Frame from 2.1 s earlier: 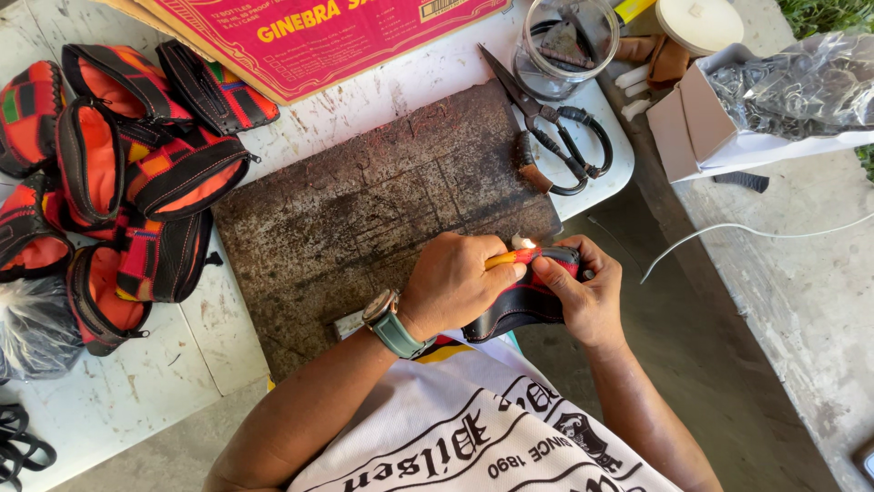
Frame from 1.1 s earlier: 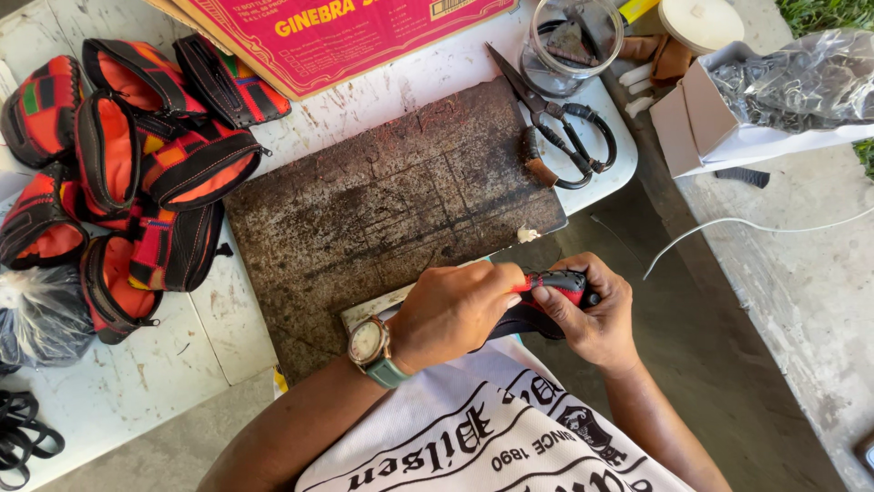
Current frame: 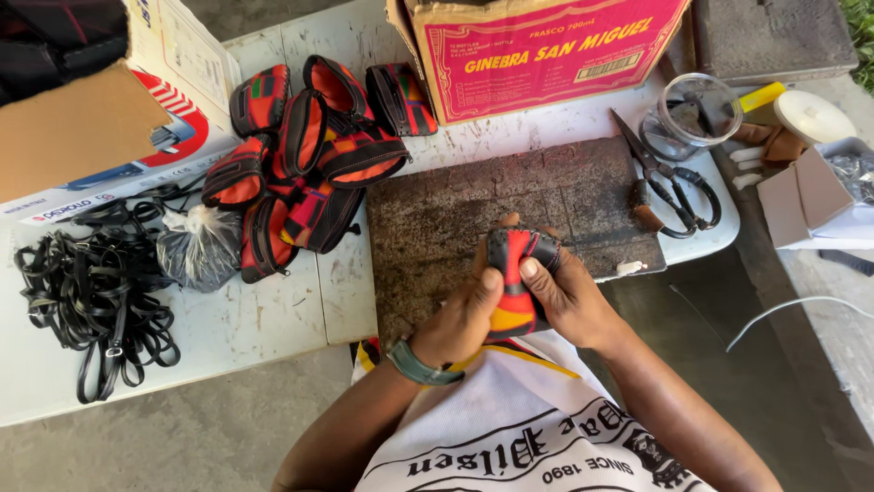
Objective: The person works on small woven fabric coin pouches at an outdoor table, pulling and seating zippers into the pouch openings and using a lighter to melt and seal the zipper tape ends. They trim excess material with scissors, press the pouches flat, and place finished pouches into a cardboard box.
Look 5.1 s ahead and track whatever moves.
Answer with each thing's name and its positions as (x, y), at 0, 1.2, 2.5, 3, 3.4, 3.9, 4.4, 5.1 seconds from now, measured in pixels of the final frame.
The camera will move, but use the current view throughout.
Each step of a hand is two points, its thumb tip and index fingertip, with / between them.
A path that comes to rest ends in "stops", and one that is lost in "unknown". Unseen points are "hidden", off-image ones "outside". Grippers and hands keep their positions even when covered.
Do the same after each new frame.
multicolor woven pouch with green patch: (513, 283) (365, 142) (360, 132) stops
dark metal bolt: hidden (769, 241) (581, 110) stops
clear plastic jar: (691, 118) (691, 118) (691, 118) (694, 104) (780, 52) (768, 17) (769, 30) (769, 30)
left hand: (493, 269)/(516, 224) (370, 175)/(342, 118) (422, 207)/(413, 193) outside outside outside outside outside
right hand: (528, 265)/(511, 259) (748, 262)/(752, 222) (653, 57)/(651, 44) (677, 147)/(695, 109) (776, 77)/(781, 77) (756, 31)/outside (696, 183)/(696, 144) (670, 204)/(687, 174)

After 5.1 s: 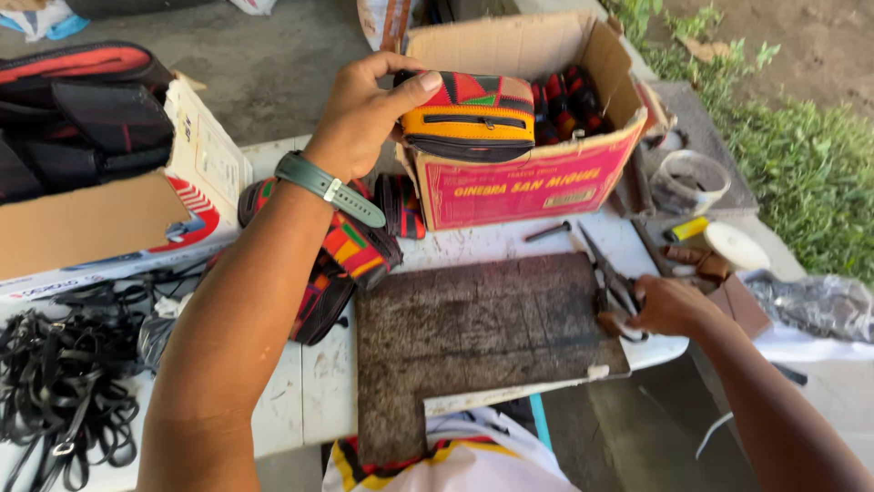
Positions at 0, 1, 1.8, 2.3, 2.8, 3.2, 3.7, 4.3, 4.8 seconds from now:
woven pouch with yellow zipper panel: (467, 115) (457, 340) (448, 358) (446, 374) (444, 375) (455, 372) (464, 381) (467, 387) (469, 387)
large black scissors: (610, 283) (485, 286) (507, 280) (520, 286) (452, 340) (492, 324) (515, 296) (504, 311) (475, 335)
left hand: (432, 87)/(428, 81) (454, 279)/(450, 289) (436, 306)/(442, 312) (441, 317)/(448, 322) (451, 311)/(448, 324) (470, 331)/(462, 321) (475, 331)/(467, 345) (463, 343)/(462, 343) (472, 328)/(477, 335)
right hand: (628, 319)/(639, 293) (459, 337)/(475, 309) (477, 332)/(491, 321) (471, 346)/(484, 317) (467, 351)/(480, 327) (480, 343)/(488, 313) (489, 364)/(491, 341) (495, 361)/(495, 328) (491, 355)/(495, 325)

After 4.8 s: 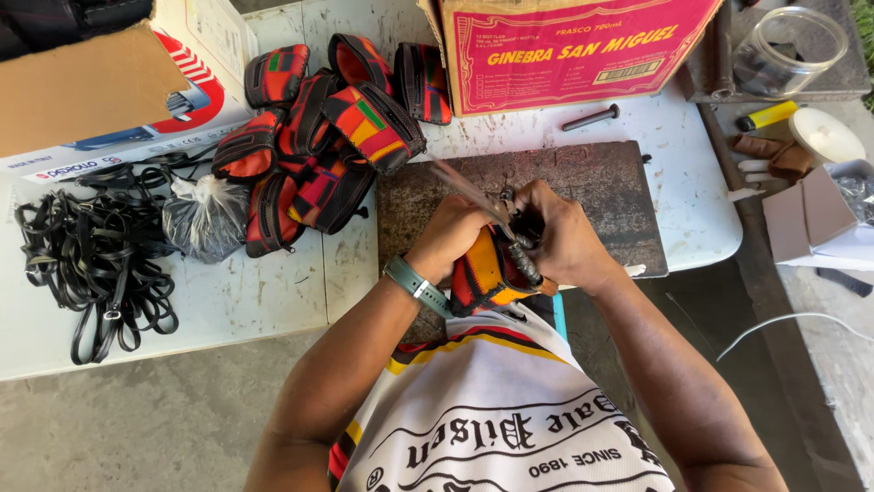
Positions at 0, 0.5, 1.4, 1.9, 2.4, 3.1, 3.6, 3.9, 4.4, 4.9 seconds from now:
woven pouch with yellow zipper panel: (492, 273) (502, 289) (503, 296) (487, 274) (483, 274) (484, 282) (474, 271) (467, 257) (472, 248) (506, 277)
large black scissors: (501, 223) (558, 205) (572, 207) (615, 237) (583, 338) (571, 331) (552, 332) (591, 339) (600, 288) (602, 194)
left hand: (498, 214)/(504, 222) (506, 226)/(502, 246) (510, 264)/(510, 259) (494, 225)/(496, 234) (519, 227)/(498, 232) (532, 237)/(509, 248) (528, 214)/(468, 229) (499, 190)/(454, 214) (497, 186)/(478, 200) (504, 243)/(499, 244)
right hand: (517, 242)/(524, 211) (510, 260)/(537, 224) (535, 264)/(546, 239) (586, 278)/(599, 275) (591, 359)/(577, 370) (556, 347)/(570, 372) (536, 358)/(548, 376) (572, 367)/(591, 385) (559, 317)/(574, 327) (542, 248)/(563, 225)

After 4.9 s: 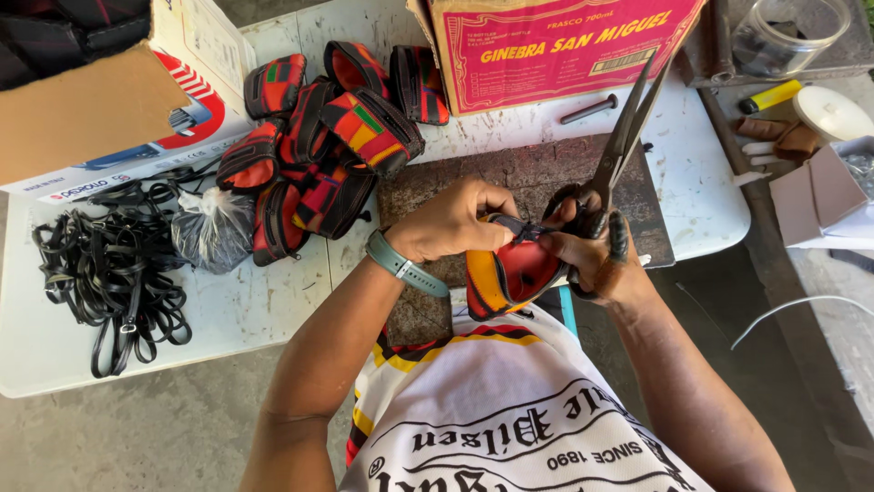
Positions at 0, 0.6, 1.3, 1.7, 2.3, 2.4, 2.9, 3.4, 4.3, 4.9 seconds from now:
woven pouch with yellow zipper panel: (511, 273) (494, 279) (481, 268) (480, 274) (474, 280) (475, 279) (471, 283) (470, 251) (545, 187) (506, 204)
large black scissors: (604, 184) (534, 231) (606, 311) (584, 325) (585, 330) (583, 330) (571, 331) (619, 355) (670, 177) (713, 150)
left hand: (507, 239)/(502, 240) (510, 234)/(492, 223) (489, 238)/(488, 232) (498, 241)/(499, 232) (507, 242)/(496, 247) (515, 239)/(493, 246) (517, 233)/(482, 237) (508, 230)/(491, 215) (550, 146)/(569, 115) (484, 140)/(512, 144)
right hand: (546, 242)/(566, 218) (527, 256)/(552, 225) (612, 356)/(589, 357) (582, 336)/(586, 362) (574, 348)/(600, 375) (570, 345)/(599, 371) (546, 356)/(579, 368) (595, 395)/(617, 398) (681, 210)/(698, 186) (690, 183)/(720, 172)

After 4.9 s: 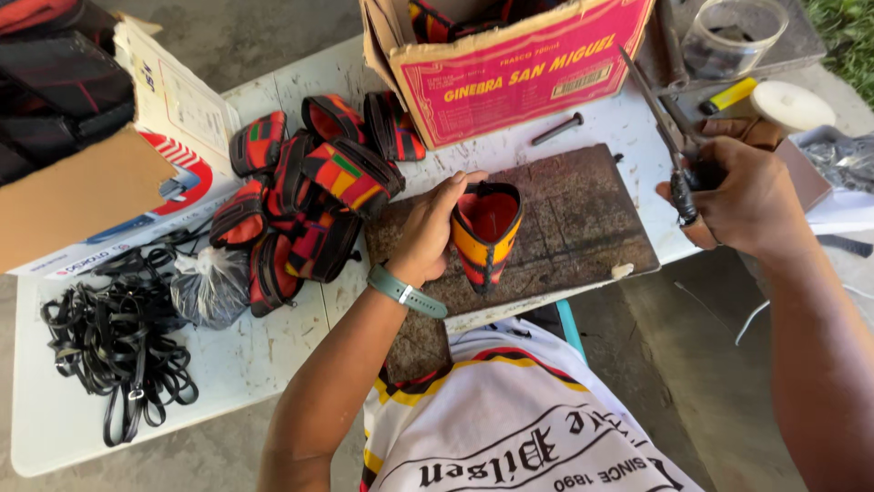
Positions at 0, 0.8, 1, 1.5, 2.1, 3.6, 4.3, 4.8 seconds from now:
woven pouch with yellow zipper panel: (486, 232) (454, 277) (471, 303) (457, 255) (467, 276) (471, 299) (479, 296) (477, 303)
large black scissors: (679, 157) (511, 194) stops
left hand: (457, 176)/(485, 175) (420, 216)/(450, 216) (444, 279)/(459, 279) (492, 307)/(438, 221) (447, 260)/(450, 221) (466, 263)/(473, 249) (483, 252)/(473, 218) (477, 262)/(476, 230)
right hand: (662, 190)/(690, 176) (477, 290)/(476, 263) (487, 296)/(487, 288) (472, 240)/(471, 230) (490, 266)/(472, 232) (488, 281)/(489, 244) (481, 259)/(482, 245) (481, 260)/(481, 251)

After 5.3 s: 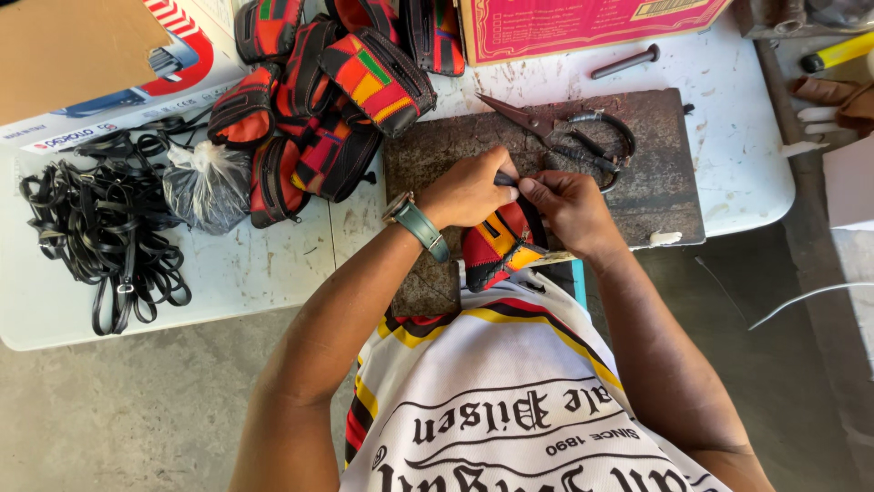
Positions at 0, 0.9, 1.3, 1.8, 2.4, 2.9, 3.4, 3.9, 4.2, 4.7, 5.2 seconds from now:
woven pouch with yellow zipper panel: (501, 241) (448, 189) (497, 191) (482, 191) (597, 137) (609, 139) (578, 125) (584, 110) stops
large black scissors: (563, 133) (579, 227) (574, 248) (641, 244) (733, 160) (720, 179) stops
dark metal bolt: (624, 63) (624, 63) (624, 63) (624, 63) (624, 63) (624, 63) (653, 62) outside outside (860, 29) (851, 43)
left hand: (515, 195)/(509, 176) (487, 137)/(487, 132) (557, 148)/(553, 144) (529, 140)/(524, 133) (661, 69)/(616, 55) (642, 148)/(618, 66) (613, 143)/(572, 55) (622, 116)/(581, 47) (620, 111)/(578, 47) stops
right hand: (523, 186)/(519, 199) (543, 271)/(558, 252) (553, 262)/(549, 260) (612, 269)/(614, 260) (727, 202)/(775, 176) (701, 69)/(684, 43) (686, 53)/(665, 44) outside outside outside outside/(868, 5)

